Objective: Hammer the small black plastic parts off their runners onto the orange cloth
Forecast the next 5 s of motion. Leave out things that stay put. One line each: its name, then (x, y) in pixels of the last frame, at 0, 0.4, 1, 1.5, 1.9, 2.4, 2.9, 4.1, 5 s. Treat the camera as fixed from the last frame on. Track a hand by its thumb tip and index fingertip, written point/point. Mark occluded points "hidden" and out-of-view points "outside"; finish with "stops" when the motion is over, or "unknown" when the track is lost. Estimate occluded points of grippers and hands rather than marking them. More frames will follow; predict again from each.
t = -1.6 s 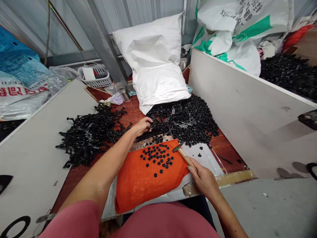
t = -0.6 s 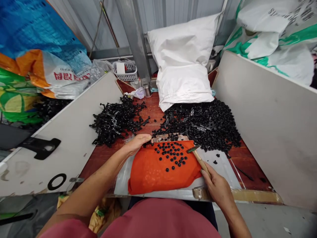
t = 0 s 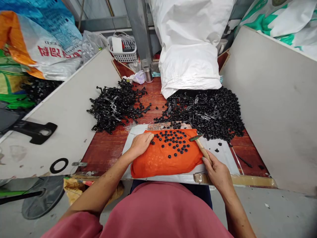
small hammer with green head and wooden handle: (201, 147) (201, 147) (201, 147) (169, 135) (166, 136) (166, 135) (166, 137) (184, 144) (185, 147)
left hand: (152, 135)/(151, 141) (153, 136)/(151, 142) (153, 136)/(152, 141) (155, 136)/(153, 142) (154, 137)/(152, 141) (154, 137)/(151, 142) (141, 143)/(141, 152) (150, 142)/(155, 138) (160, 138)/(156, 139)
right hand: (204, 158)/(203, 149) (205, 157)/(203, 149) (205, 157)/(204, 149) (177, 145)/(173, 133) (176, 146)/(172, 134) (174, 145)/(170, 133) (173, 145)/(170, 134) (193, 155)/(189, 144) (194, 158)/(190, 148)

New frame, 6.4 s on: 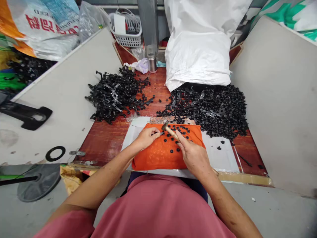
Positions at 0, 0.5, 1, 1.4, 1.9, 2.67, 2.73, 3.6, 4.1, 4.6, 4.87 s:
small hammer with green head and wooden handle: (172, 133) (171, 136) (179, 131) (169, 139) (194, 148) (180, 141) (175, 145) hidden hidden (208, 147) (208, 148)
black plastic runner with round parts: (158, 134) (158, 133) (154, 133) (159, 140) (163, 144) (163, 145) (163, 145) hidden hidden hidden hidden
black plastic runner with round parts: hidden hidden hidden hidden hidden hidden hidden hidden (175, 100) (160, 113) (155, 135)
left hand: (161, 134)/(160, 136) (160, 134)/(160, 135) (156, 135)/(154, 132) (163, 137)/(161, 135) (161, 136)/(160, 140) (159, 138)/(161, 140) (159, 138)/(160, 140) (91, 62)/(64, 31) (176, 99)/(173, 100) (165, 111)/(162, 111) (156, 139)/(158, 135)
right hand: (180, 145)/(176, 131) (179, 146)/(176, 133) (184, 143)/(180, 133) (171, 151)/(169, 148) (198, 161)/(193, 154) (188, 157)/(183, 142) (186, 156)/(181, 142) unknown

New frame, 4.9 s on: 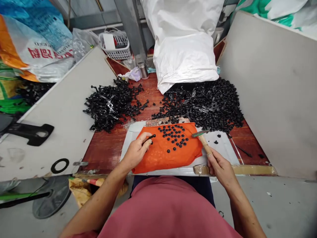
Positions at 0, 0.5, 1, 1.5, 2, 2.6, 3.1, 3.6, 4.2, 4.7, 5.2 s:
small hammer with green head and wooden handle: (205, 143) (205, 145) (204, 144) (204, 144) (202, 147) (183, 153) (178, 155) (179, 154) (181, 154) (176, 162) (190, 164)
black plastic runner with round parts: (150, 138) (156, 148) (164, 151) (164, 150) (166, 152) (165, 152) (157, 154) (160, 152) (163, 154) (164, 156) (173, 154)
left hand: (151, 140)/(153, 137) (156, 149)/(160, 147) (163, 152)/(164, 152) (163, 152)/(165, 150) (164, 154)/(165, 151) (165, 154)/(166, 152) (150, 153)/(149, 156) (158, 153)/(159, 150) (160, 155)/(159, 152) (165, 152)/(160, 145) (174, 149)/(166, 146)
right hand: (208, 154)/(205, 146) (208, 154)/(204, 146) (207, 155)/(203, 147) (207, 155)/(204, 146) (207, 160)/(204, 147) (190, 168)/(185, 152) (187, 168)/(183, 154) (189, 168)/(184, 153) (189, 168)/(185, 153) (188, 177)/(182, 161) (200, 180)/(195, 164)

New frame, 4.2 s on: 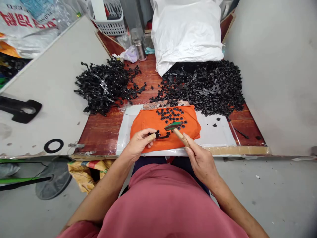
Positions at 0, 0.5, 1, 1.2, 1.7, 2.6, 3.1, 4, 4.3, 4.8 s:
small hammer with green head and wooden handle: (179, 134) (173, 143) (188, 145) (188, 145) (188, 146) (189, 133) (182, 134) (185, 138) (160, 156) (190, 146)
black plastic runner with round parts: (160, 135) (161, 136) (170, 135) (171, 135) (171, 135) (170, 135) (169, 135) (171, 138) (174, 141) (156, 127)
left hand: (158, 135)/(157, 134) (163, 131)/(158, 126) (173, 129)/(164, 127) (173, 129)/(165, 126) (173, 130)/(167, 127) (169, 130)/(166, 128) (169, 129)/(167, 127) (168, 134)/(169, 135) (176, 141)/(174, 140) (160, 120)/(158, 128)
right hand: (187, 148)/(183, 133) (186, 156)/(180, 142) (197, 159)/(193, 145) (197, 159)/(193, 145) (197, 159)/(192, 146) (195, 147)/(192, 132) (191, 146)/(187, 134) (179, 142)/(178, 143) (171, 154)/(163, 149) (187, 153)/(184, 145)

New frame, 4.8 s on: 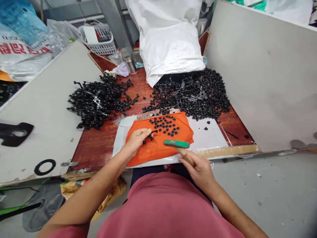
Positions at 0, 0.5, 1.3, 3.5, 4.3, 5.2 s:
small hammer with green head and wooden handle: (183, 152) (184, 150) (184, 144) (194, 133) stops
black plastic runner with round parts: (150, 136) (155, 132) (156, 132) (134, 81) stops
black plastic runner with round parts: hidden hidden hidden (164, 94) (155, 105) (147, 124)
left hand: (153, 129)/(152, 137) (155, 128)/(150, 136) (156, 129)/(150, 137) (162, 96)/(164, 99) (159, 98)/(159, 103) (145, 120)/(143, 127)
right hand: (182, 159)/(178, 151) (191, 162)/(187, 152) (191, 156)/(187, 142) (199, 141)/(194, 135) (199, 141)/(195, 135) (197, 142)/(196, 136)

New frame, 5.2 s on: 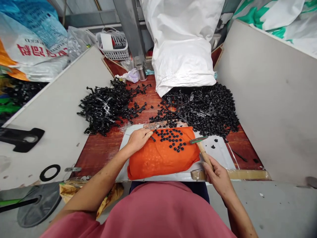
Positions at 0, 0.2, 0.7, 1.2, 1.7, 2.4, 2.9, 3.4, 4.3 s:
small hammer with green head and wooden handle: (203, 150) (203, 150) (199, 147) (164, 133) (176, 123) (196, 150) (197, 149) (197, 147) (167, 134)
left hand: (152, 132)/(149, 139) (153, 132)/(150, 139) (153, 133)/(152, 139) (153, 134)/(153, 138) (150, 133)/(152, 129) (152, 135)/(153, 133) (154, 133)/(153, 138) (154, 134)/(153, 137) (145, 130)/(150, 132)
right hand: (204, 162)/(202, 154) (204, 162)/(202, 154) (202, 159)/(200, 149) (174, 141)/(169, 130) (181, 136)/(178, 124) (201, 161)/(199, 150) unknown

